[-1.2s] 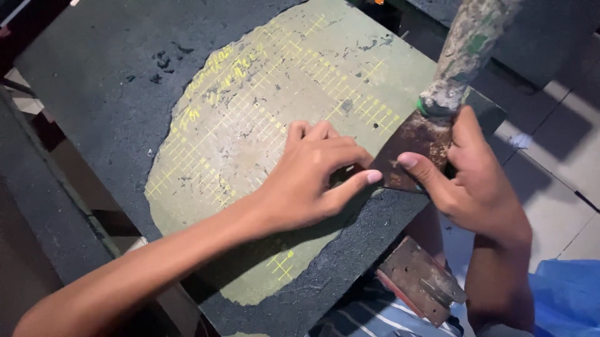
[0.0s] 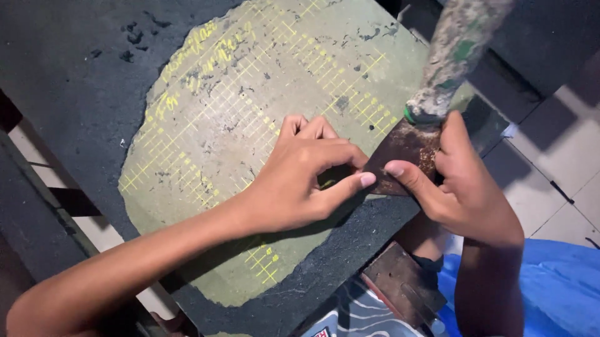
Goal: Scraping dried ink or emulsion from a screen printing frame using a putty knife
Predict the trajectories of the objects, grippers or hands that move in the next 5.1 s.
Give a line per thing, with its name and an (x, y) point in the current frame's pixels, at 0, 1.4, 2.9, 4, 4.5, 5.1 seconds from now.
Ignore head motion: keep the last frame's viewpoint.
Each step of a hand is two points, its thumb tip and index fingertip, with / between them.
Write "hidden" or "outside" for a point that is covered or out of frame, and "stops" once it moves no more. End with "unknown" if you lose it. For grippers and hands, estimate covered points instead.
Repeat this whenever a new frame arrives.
rusty putty knife with crusted green handle: (430, 103) (427, 114) (426, 102) (416, 105) (419, 105) (421, 105)
left hand: (372, 183)/(364, 181) (364, 188)/(350, 188) unknown
right hand: (391, 164)/(430, 154) (386, 176)/(411, 144) (382, 164)/(431, 167) (380, 166)/(430, 170) (382, 166)/(431, 172) (382, 172)/(423, 173)

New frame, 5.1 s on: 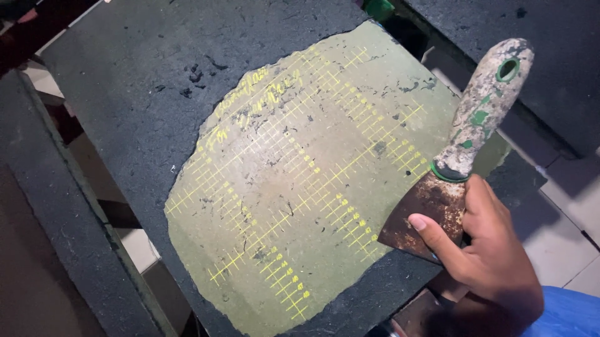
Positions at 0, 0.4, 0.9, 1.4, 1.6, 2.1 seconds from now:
rusty putty knife with crusted green handle: (458, 156) (459, 159) (480, 163) (456, 167) (459, 164) (451, 162)
left hand: (180, 324)/outside (252, 301)/(217, 314) (340, 273)/(335, 253) (360, 292)/(374, 226) (359, 302)/(387, 237) (343, 303)/(385, 253)
right hand: (417, 217)/(459, 222) (419, 217)/(470, 223) (427, 215)/(445, 171) (409, 218)/(429, 177) (412, 217)/(431, 193) (406, 223)/(443, 221)

